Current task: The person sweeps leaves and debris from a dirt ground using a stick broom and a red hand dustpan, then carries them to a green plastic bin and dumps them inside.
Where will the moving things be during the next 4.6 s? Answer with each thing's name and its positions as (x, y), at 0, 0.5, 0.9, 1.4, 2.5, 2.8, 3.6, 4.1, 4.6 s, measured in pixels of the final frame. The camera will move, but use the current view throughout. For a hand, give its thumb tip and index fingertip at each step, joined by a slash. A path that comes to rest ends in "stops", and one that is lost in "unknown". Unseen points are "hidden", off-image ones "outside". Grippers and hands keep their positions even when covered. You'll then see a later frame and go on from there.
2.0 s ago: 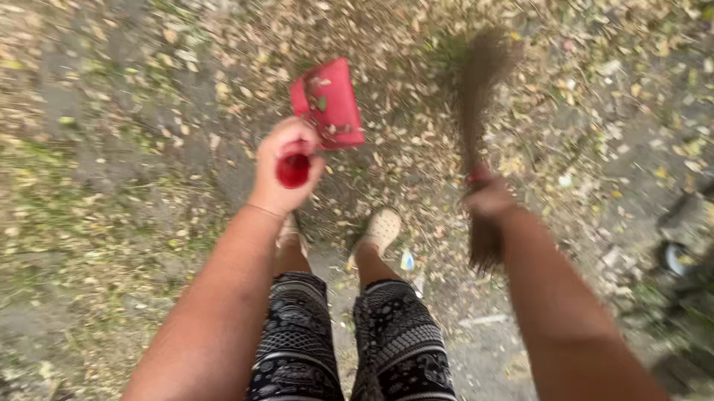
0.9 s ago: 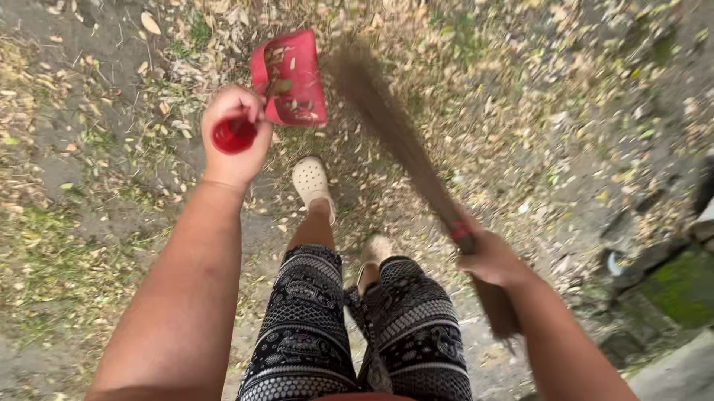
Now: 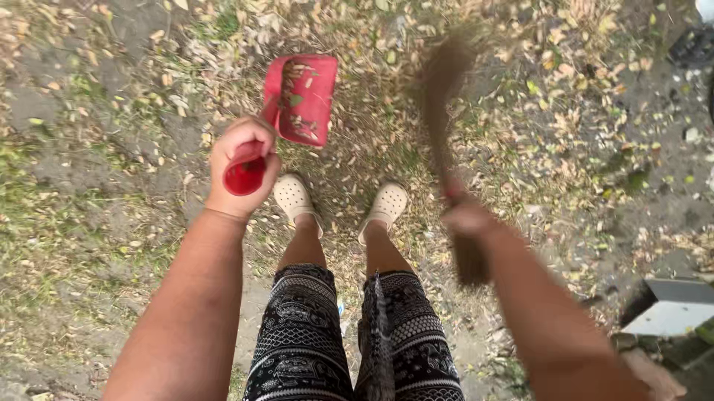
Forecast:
red long-handled dustpan: (292, 105) (267, 95) (237, 88) (204, 96) outside outside outside outside outside
brown stick broom: (444, 154) (493, 122) (508, 140) (372, 184) (666, 13) (541, 62) outside outside outside
left hand: (273, 158)/(264, 154) (255, 148)/(244, 144) (202, 157)/(182, 157) (193, 136)/(174, 135) outside outside outside outside outside
right hand: (439, 219)/(439, 190) (486, 193)/(493, 172) (521, 229)/(536, 194) (417, 286)/(409, 208) (645, 92)/(681, 41) (598, 162)/(604, 95) (499, 67)/(514, 46) (501, 65)/(513, 45) (484, 15)/outside

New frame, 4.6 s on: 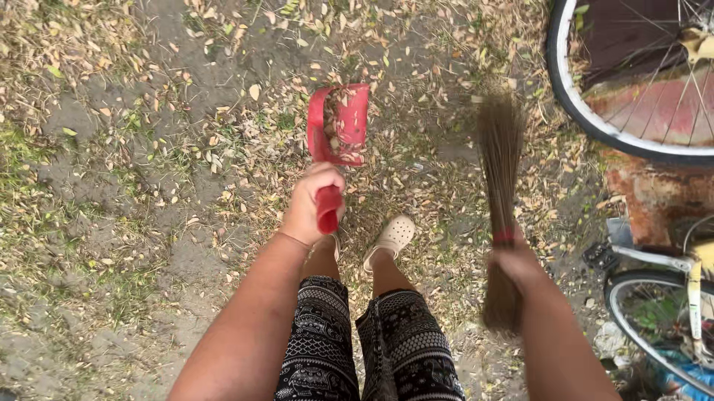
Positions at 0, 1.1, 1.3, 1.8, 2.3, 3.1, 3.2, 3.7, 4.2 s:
red long-handled dustpan: (335, 131) outside outside outside outside (54, 22) (48, 20) (14, 50) outside
brown stick broom: (502, 207) (449, 86) (496, 46) (405, 68) (328, 82) outside outside outside outside
left hand: (341, 202)/(338, 193) (181, 33)/(163, 23) (187, 11)/(170, 0) (164, 8)/outside (101, 17)/(76, 6) (46, 79)/(11, 76) (49, 76)/(16, 69) (14, 111)/outside (13, 96)/outside
right hand: (489, 247)/(515, 202) (500, 144)/(481, 93) (555, 128)/(547, 62) (456, 139)/(439, 74) (403, 142)/(374, 79) outside (351, 10)/outside outside (313, 8)/outside

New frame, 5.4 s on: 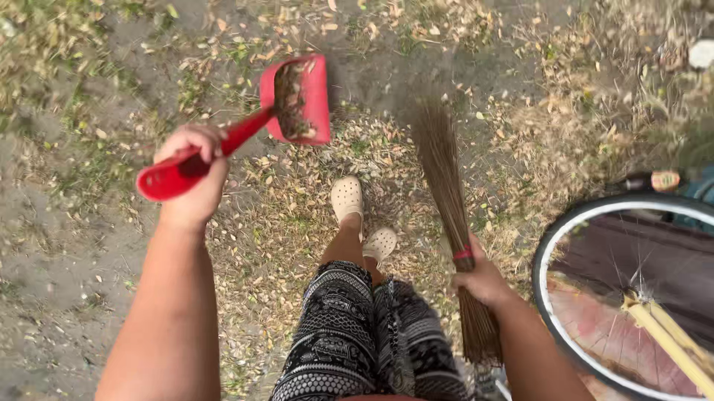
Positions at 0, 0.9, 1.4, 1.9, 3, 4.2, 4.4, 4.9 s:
red long-handled dustpan: (281, 107) (208, 174) (189, 186) (179, 187) (112, 192) (8, 173) (5, 141) outside
brown stick broom: (455, 223) (407, 247) (373, 264) (381, 249) (355, 178) (307, 117) (272, 88) (313, 54)
left hand: (223, 154)/(209, 158) (175, 209)/(163, 211) (182, 218)/(174, 215) (185, 219)/(177, 216) (91, 229)/(75, 237) outside (0, 179)/outside outside
right hand: (450, 283)/(468, 224) (390, 303)/(414, 262) (356, 322)/(380, 275) (376, 309)/(394, 273) (362, 243)/(381, 222) (315, 184)/(328, 120) (280, 153)/(290, 118) (326, 116)/(329, 73)

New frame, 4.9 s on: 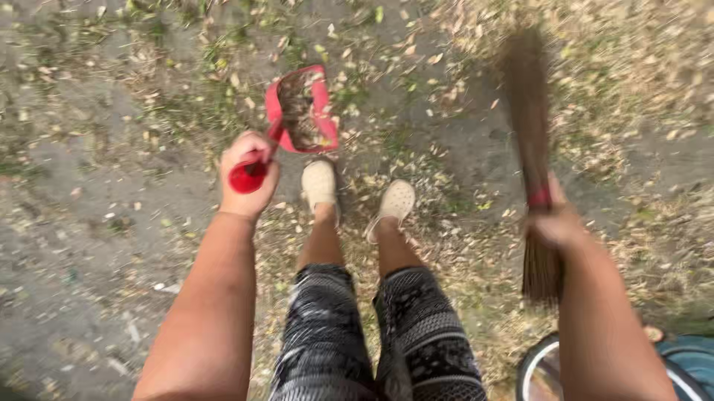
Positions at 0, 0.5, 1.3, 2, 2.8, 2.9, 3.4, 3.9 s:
red long-handled dustpan: (295, 116) (297, 109) (399, 15) outside outside outside outside outside
brown stick broom: (534, 165) (491, 187) (528, 215) (666, 117) outside outside (539, 14) (513, 4)
left hand: (270, 163)/(262, 163) (260, 159)/(250, 157) (334, 58)/(325, 49) outside outside outside outside outside
right hand: (523, 222)/(535, 184) (488, 251)/(488, 224) (514, 287)/(548, 223) (659, 186)/(652, 160) (625, 43)/outside (618, 79)/(618, 32) (593, 102)/(589, 54) (550, 92)/(538, 83)

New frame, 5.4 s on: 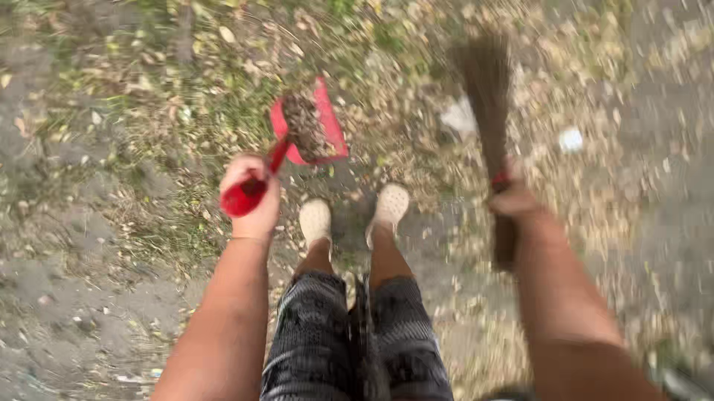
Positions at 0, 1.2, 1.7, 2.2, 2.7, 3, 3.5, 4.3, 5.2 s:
red long-handled dustpan: (299, 131) (199, 184) (172, 201) (158, 204) (170, 200) (151, 216) (48, 225) (27, 184) outside
brown stick broom: (495, 147) (375, 89) (360, 144) (393, 181) (381, 208) (299, 243) (340, 57) (243, 159) (208, 147)
left hand: (278, 176)/(271, 179) (192, 255)/(178, 264) (181, 253)/(166, 259) (160, 264)/(144, 270) (182, 256)/(168, 257) (168, 262)/(153, 266) (52, 297)/(27, 310) (56, 221)/(35, 228) outside
right hand: (486, 203)/(494, 189) (396, 157)/(387, 100) (396, 204)/(369, 143) (394, 248)/(389, 196) (383, 279)/(378, 209) (337, 299)/(332, 245) (366, 123)/(366, 58) (271, 196)/(259, 144) (232, 200)/(238, 149)

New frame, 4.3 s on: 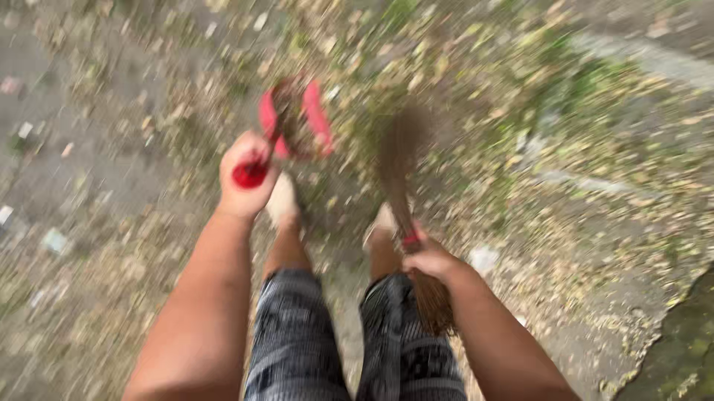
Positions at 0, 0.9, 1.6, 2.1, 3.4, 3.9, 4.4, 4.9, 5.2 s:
red long-handled dustpan: (288, 123) (200, 101) (193, 105) (208, 111) (116, 84) (82, 47) (48, 30) outside outside
brown stick broom: (404, 214) (400, 193) (376, 221) (362, 235) (282, 179) (319, 156) (314, 143) (314, 74) (170, 72)
left hand: (274, 160)/(265, 160) (195, 147)/(186, 140) (189, 154)/(177, 148) (186, 159)/(172, 154) (100, 109)/(81, 105) (67, 86)/(45, 78) (66, 87)/(46, 73) outside outside
right hand: (411, 262)/(418, 210) (400, 253)/(416, 212) (361, 259)/(377, 246) (345, 263)/(353, 257) (279, 240)/(298, 193) (287, 207)/(305, 186) (283, 193)/(316, 151) (302, 151)/(341, 84) (183, 137)/(198, 101)

